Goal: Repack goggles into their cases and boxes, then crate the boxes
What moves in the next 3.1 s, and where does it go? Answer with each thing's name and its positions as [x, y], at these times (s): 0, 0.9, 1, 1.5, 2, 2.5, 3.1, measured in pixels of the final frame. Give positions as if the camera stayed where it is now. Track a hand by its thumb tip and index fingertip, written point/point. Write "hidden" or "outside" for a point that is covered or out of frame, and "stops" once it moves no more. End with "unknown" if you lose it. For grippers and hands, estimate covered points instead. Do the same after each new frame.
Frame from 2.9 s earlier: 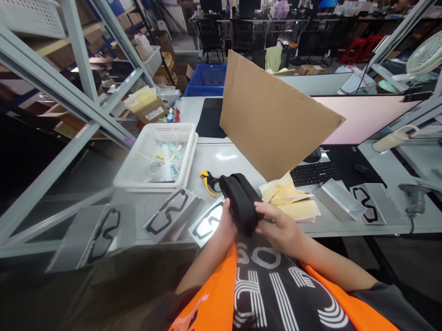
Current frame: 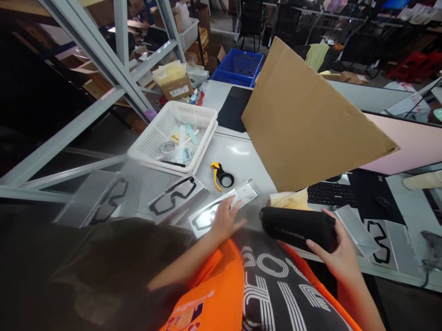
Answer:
black zippered goggle case: [298, 228] [305, 233] [305, 232] [303, 227] [300, 195] [257, 188] [238, 210]
silver goggle box: [217, 212] [233, 204] [234, 204] [234, 202] [216, 212] [214, 217] [205, 230]
left hand: [245, 221]/[243, 202] [248, 197]/[251, 196] [247, 196]/[248, 198] [241, 200]/[249, 193] [225, 220]/[217, 198] [223, 222]/[215, 203] [219, 234]/[211, 214]
right hand: [306, 238]/[320, 211] [316, 245]/[326, 216] [316, 244]/[326, 214] [316, 239]/[323, 209] [318, 193]/[324, 177] [264, 182]/[270, 170] [248, 210]/[249, 203]

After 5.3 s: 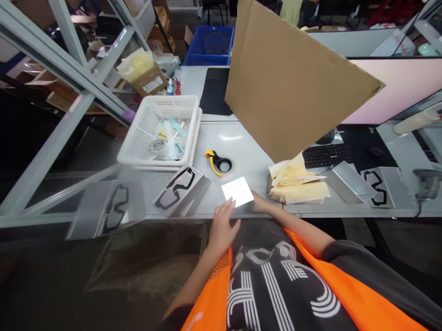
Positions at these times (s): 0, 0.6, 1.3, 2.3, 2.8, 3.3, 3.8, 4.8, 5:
bunch of yellow paper sheets: [296, 180] [296, 180] [296, 174] [295, 172] [296, 171] [294, 170] [296, 169] [296, 177] [296, 177]
white printed label: hidden hidden hidden hidden hidden hidden hidden [305, 179] [291, 189]
left hand: [235, 218]/[235, 200] [265, 198]/[270, 193] [285, 172]/[286, 177] [290, 185]/[294, 185] [298, 191]/[308, 192] [296, 190]/[306, 178] [299, 188]/[309, 177] [301, 182]/[293, 182] [291, 185]/[284, 185]
right hand: [246, 210]/[238, 192] [315, 209]/[305, 200] [315, 169]/[308, 169] [320, 182]/[314, 183] [317, 184]/[314, 191] [291, 187]/[280, 176] unknown

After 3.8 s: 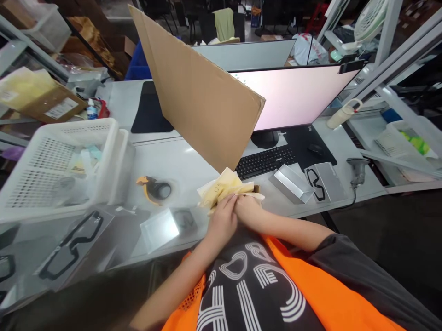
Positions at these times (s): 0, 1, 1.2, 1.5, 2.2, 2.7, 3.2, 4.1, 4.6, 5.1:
white printed label: hidden [212, 211] [193, 229] [162, 272] outside outside outside outside [90, 318] [132, 276]
left hand: [230, 211]/[239, 196] [205, 217]/[204, 215] [188, 227]/[189, 224] [163, 256]/[166, 254] outside outside [116, 316]/[109, 328] outside [74, 320]/[92, 308] [92, 330]/outside

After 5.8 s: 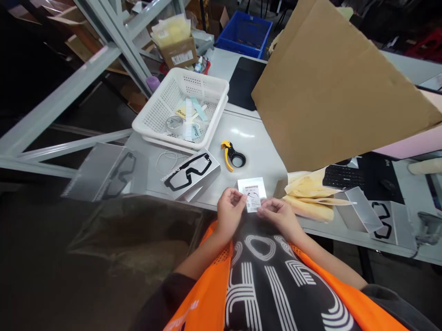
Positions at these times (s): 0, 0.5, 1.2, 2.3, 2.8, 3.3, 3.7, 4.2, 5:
white printed label: [253, 199] [251, 195] [248, 192] [247, 192] [248, 192] [246, 192] [246, 193] [247, 194] hidden
left hand: [246, 195]/[240, 197] [246, 193]/[242, 195] [243, 186]/[239, 191] [242, 185]/[238, 189] [241, 185]/[237, 189] [241, 184]/[236, 190] [241, 187]/[236, 190] [244, 204]/[243, 195] [264, 202]/[259, 172]
right hand: [257, 212]/[262, 210] [255, 197]/[262, 196] [250, 190]/[257, 192] [251, 190]/[255, 191] [252, 190]/[255, 192] [252, 190]/[253, 190] [252, 191]/[254, 190] [251, 192]/[254, 190] [289, 222]/[290, 225]

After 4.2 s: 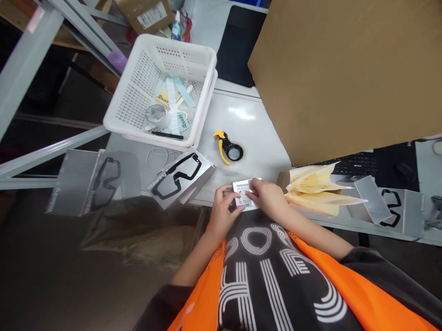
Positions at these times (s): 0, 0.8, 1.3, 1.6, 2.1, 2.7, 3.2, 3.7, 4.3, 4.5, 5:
black zippered goggle case: hidden hidden hidden hidden hidden [243, 188] [249, 179] [251, 177] [254, 174] stops
silver goggle box: [247, 193] [256, 194] [244, 198] [217, 209] [216, 207] [225, 203] [227, 199] [226, 199] [223, 198] [224, 197] [219, 196]
left hand: [241, 207]/[239, 199] [263, 204]/[256, 174] [241, 211]/[233, 183] [212, 226]/[197, 204] [219, 217]/[210, 197] [222, 207]/[220, 191] [223, 204]/[222, 189] [220, 203]/[219, 189] [216, 201]/[217, 188] [214, 202]/[216, 188] [231, 201]/[224, 177]
right hand: [249, 193]/[252, 192] [290, 225]/[291, 228] [278, 225]/[276, 226] [255, 202]/[249, 196] [229, 192]/[230, 193] [244, 183]/[247, 183] [252, 175]/[255, 174] [256, 171]/[258, 170] [261, 166]/[265, 166] [262, 165]/[265, 165] [265, 156]/[263, 157]

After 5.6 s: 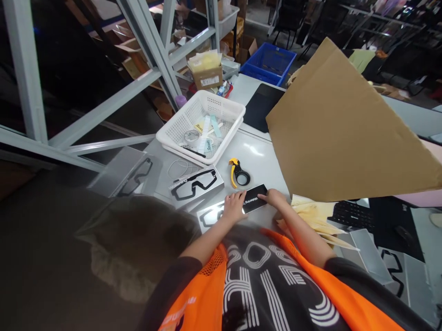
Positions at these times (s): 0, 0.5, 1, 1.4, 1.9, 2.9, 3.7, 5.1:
black zippered goggle case: [254, 199] [272, 193] [245, 212] [234, 208] [226, 200] hidden [224, 208] [224, 208]
goggles in translucent plastic bag: hidden hidden hidden hidden [228, 202] [248, 195] [233, 234] [240, 247]
left hand: [247, 215]/[246, 191] [258, 220]/[247, 185] [249, 233]/[235, 195] [242, 223]/[221, 197] [209, 198]/[216, 191] unknown
right hand: [256, 197]/[266, 199] [278, 191]/[296, 198] [258, 209]/[252, 195] [264, 224]/[263, 225] [250, 239]/[251, 243] [252, 201]/[252, 187] [252, 229]/[238, 218] [260, 244]/[254, 243]

